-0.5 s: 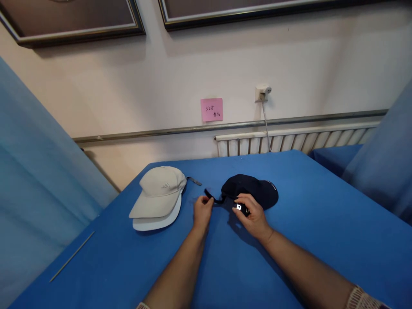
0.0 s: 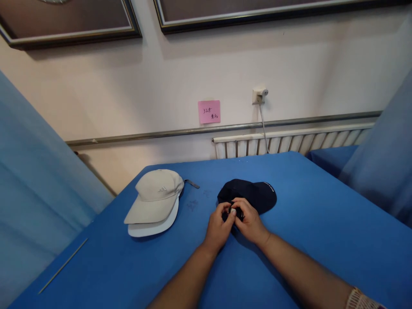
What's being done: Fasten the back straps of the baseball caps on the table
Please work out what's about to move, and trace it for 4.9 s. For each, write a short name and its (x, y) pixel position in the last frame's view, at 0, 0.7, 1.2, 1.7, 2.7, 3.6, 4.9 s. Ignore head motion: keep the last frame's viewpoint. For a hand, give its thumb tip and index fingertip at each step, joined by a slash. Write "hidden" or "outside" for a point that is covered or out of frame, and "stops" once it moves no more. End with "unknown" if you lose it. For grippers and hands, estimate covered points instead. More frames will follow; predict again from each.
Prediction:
navy baseball cap: (247, 195) (231, 195) (235, 186) (226, 190) (185, 165) (155, 190) (155, 190)
left hand: (234, 213)/(234, 206) (201, 196)/(203, 197) (201, 199)/(200, 196) (229, 208)/(229, 206) (160, 181)/(159, 174) unknown
right hand: (235, 215)/(231, 209) (258, 192)/(260, 190) (267, 190)/(267, 186) (245, 202)/(246, 193) (246, 202)/(247, 199) (241, 205)/(241, 202) (280, 156)/(268, 175)

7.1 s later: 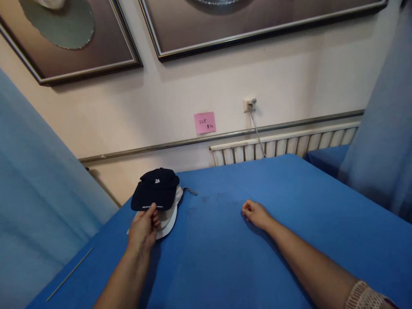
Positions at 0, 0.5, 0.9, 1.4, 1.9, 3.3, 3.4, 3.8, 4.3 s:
navy baseball cap: (156, 189) (222, 208) (229, 210) (231, 204) (225, 199) (216, 202) (216, 202) (217, 202) (220, 202)
left hand: (159, 203)/(154, 213) (199, 185)/(200, 188) (216, 174)/(214, 175) (233, 235)/(238, 223) (219, 217)/(223, 211) (228, 226)/(229, 222) (228, 226)/(229, 222) (226, 227)/(228, 217) (194, 211)/(197, 206)
right hand: (242, 211)/(243, 211) (266, 188)/(266, 190) (247, 200)/(248, 195) (249, 204)/(250, 198) (244, 205)/(243, 206) (228, 220)/(229, 223) (228, 222)/(229, 220) (230, 224)/(227, 220) (237, 216)/(234, 214)

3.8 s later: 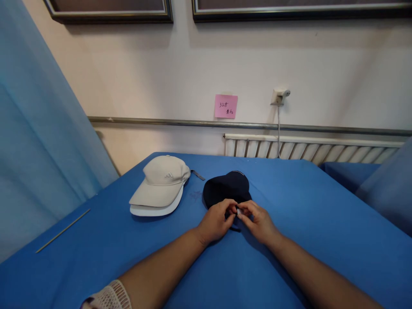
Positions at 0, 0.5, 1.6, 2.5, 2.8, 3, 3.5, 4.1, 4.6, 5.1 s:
left hand: (234, 217)/(239, 207) (203, 193)/(207, 188) (228, 223)/(231, 223) (230, 205)/(227, 206) (230, 205)/(226, 207) (229, 206)/(227, 208) (230, 208)/(228, 209) (233, 209)/(230, 212) stops
right hand: (240, 215)/(237, 210) (246, 208)/(243, 206) (243, 215)/(241, 212) (238, 218)/(232, 213) (239, 219)/(237, 218) (241, 221)/(237, 218) (241, 225)/(241, 222) (245, 213)/(245, 208) (244, 215)/(244, 209) (243, 217)/(244, 211)

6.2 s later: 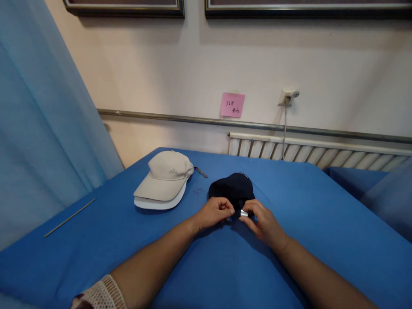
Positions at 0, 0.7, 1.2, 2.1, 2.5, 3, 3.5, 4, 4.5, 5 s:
left hand: (236, 212)/(233, 215) (233, 206)/(235, 205) (232, 213)/(236, 208) (239, 221)/(242, 211) (238, 220)/(237, 215) (236, 217)/(238, 213) (237, 217)/(239, 211) (238, 217)/(241, 206) (228, 214)/(235, 205) (222, 206)/(226, 205)
right hand: (242, 219)/(242, 213) (244, 216)/(244, 212) (245, 214)/(245, 210) (245, 219)/(238, 212) (248, 217)/(243, 213) (255, 208)/(251, 204) (243, 218)/(238, 208) (244, 217)/(242, 212) (250, 206)/(251, 205) (249, 208)/(249, 207)

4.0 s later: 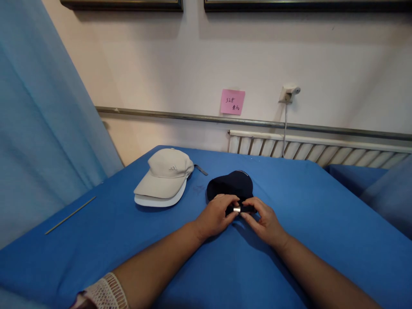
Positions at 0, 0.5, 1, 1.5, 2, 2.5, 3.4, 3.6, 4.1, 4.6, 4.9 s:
left hand: (237, 214)/(240, 203) (228, 212)/(234, 202) (222, 204)/(226, 203) (236, 218)/(241, 205) (235, 212)/(237, 209) (237, 211)/(242, 204) (239, 212)/(243, 204) (240, 212)/(244, 205) (240, 211)/(245, 201) (241, 212)/(241, 203) (241, 212)/(241, 205)
right hand: (244, 215)/(241, 209) (250, 203)/(251, 203) (249, 205)/(249, 205) (245, 211)/(245, 209) (260, 193)/(257, 199) (247, 208)/(248, 209) (242, 212)/(240, 214) (242, 211)/(241, 215) (244, 207)/(245, 216) (242, 209)/(243, 214) (240, 210)/(241, 213)

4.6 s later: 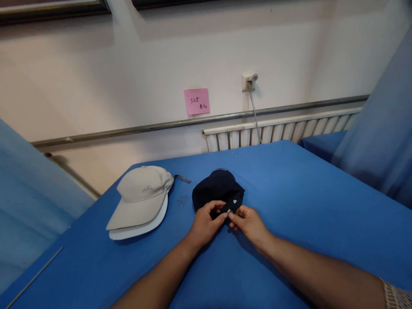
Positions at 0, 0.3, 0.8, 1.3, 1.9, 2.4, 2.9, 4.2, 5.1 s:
left hand: (227, 215)/(227, 205) (227, 215)/(227, 207) (226, 214)/(225, 207) (230, 218)/(227, 208) (227, 218)/(226, 210) (228, 219)/(225, 205) (222, 212)/(224, 204) (224, 220)/(228, 205) (224, 214)/(225, 216)
right hand: (225, 213)/(229, 216) (225, 215)/(228, 216) (226, 213)/(231, 215) (226, 214)/(231, 219) (227, 213)/(234, 222) (228, 209)/(232, 221) (230, 210)/(230, 216) (233, 207)/(234, 209) (230, 214)/(228, 216)

